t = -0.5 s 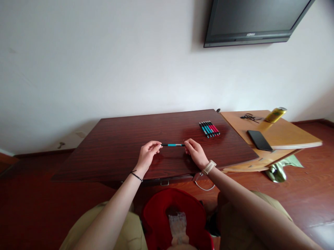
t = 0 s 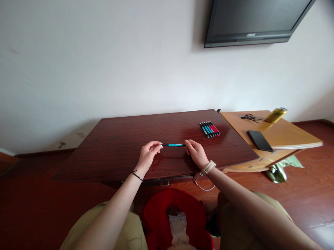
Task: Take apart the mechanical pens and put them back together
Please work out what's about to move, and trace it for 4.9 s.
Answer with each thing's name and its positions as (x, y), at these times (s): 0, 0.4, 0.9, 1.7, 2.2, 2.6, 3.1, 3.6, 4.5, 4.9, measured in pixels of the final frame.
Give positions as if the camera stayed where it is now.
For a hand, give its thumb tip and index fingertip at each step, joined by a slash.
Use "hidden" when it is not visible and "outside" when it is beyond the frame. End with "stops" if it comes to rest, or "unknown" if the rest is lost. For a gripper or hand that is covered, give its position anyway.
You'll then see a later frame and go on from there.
teal and black mechanical pen: (173, 145) (173, 144) (173, 144) (175, 144) (174, 138) (173, 139) (176, 140) (171, 144) (169, 150) (170, 144)
left hand: (162, 146)/(162, 145) (161, 145)/(161, 145) (161, 145)/(161, 145) (162, 146)/(162, 145) (166, 140)/(166, 140) (166, 142)/(169, 142) (169, 145)/(171, 146) (162, 145)/(162, 145) (158, 149)/(158, 149) (158, 148)/(158, 146)
right hand: (186, 141)/(188, 150) (186, 141)/(187, 150) (186, 140)/(187, 151) (188, 138)/(191, 150) (159, 174)/(149, 167) (152, 186)/(140, 181) (156, 182)/(151, 179) (178, 150)/(175, 144) (179, 151)/(179, 153) (185, 141)/(180, 140)

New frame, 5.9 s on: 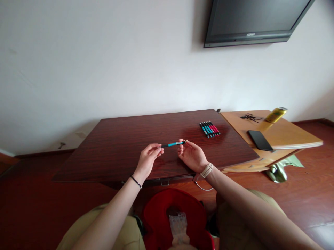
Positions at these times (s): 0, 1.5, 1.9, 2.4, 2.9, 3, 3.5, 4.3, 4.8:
teal and black mechanical pen: (173, 144) (168, 146) (190, 130) (203, 132) stops
right hand: (186, 141)/(181, 141) (182, 147)/(183, 147) (199, 136)/(200, 137) (211, 137)/(211, 138) (204, 142)/(204, 142) (204, 142)/(205, 142) (205, 140)/(207, 141) stops

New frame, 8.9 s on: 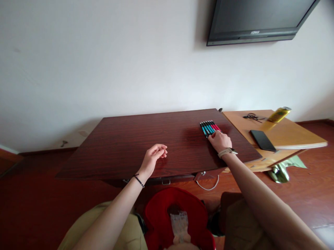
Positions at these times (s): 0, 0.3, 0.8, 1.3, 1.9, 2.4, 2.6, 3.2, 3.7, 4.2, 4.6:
right hand: (210, 136)/(213, 138) (210, 136)/(213, 137) (211, 136)/(213, 138) (211, 136)/(214, 137) (207, 137)/(210, 140) (208, 137)/(211, 139) (208, 137)/(211, 138) (205, 139)/(208, 141) (180, 159)/(184, 161) unknown

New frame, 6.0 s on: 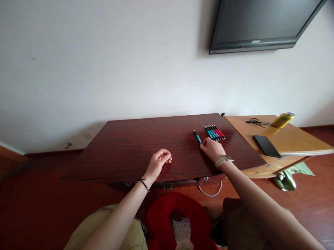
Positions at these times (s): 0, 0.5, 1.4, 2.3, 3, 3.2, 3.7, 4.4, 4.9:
teal and black mechanical pen: (198, 138) (177, 149) (176, 152) (175, 153) (177, 149) stops
left hand: (171, 155)/(170, 158) (164, 150)/(163, 147) (165, 152)/(164, 152) (162, 149)/(161, 159) (147, 144)/(146, 149) (141, 145)/(141, 146) (134, 149)/(136, 150) (141, 151)/(144, 151) (144, 150)/(146, 151)
right hand: (202, 144)/(205, 145) (190, 155)/(190, 155) (188, 153)/(186, 152) stops

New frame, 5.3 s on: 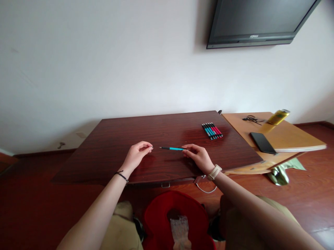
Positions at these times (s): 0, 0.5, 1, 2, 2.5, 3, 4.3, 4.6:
teal and black mechanical pen: (173, 149) (172, 150) (172, 151) (172, 150) (173, 151) (171, 151) (203, 132) (204, 132)
left hand: (152, 148)/(152, 148) (159, 151)/(159, 150) (160, 152)/(160, 151) (161, 150)/(160, 148) (161, 151)/(159, 151) (160, 150)/(159, 151) (161, 159)/(165, 159) (160, 159)/(165, 160)
right hand: (184, 151)/(182, 149) (183, 152)/(182, 149) (183, 151)/(182, 152) (184, 150)/(182, 152) (185, 149)/(186, 159) (185, 151)/(186, 159) (207, 138)/(211, 139) (207, 138)/(212, 139)

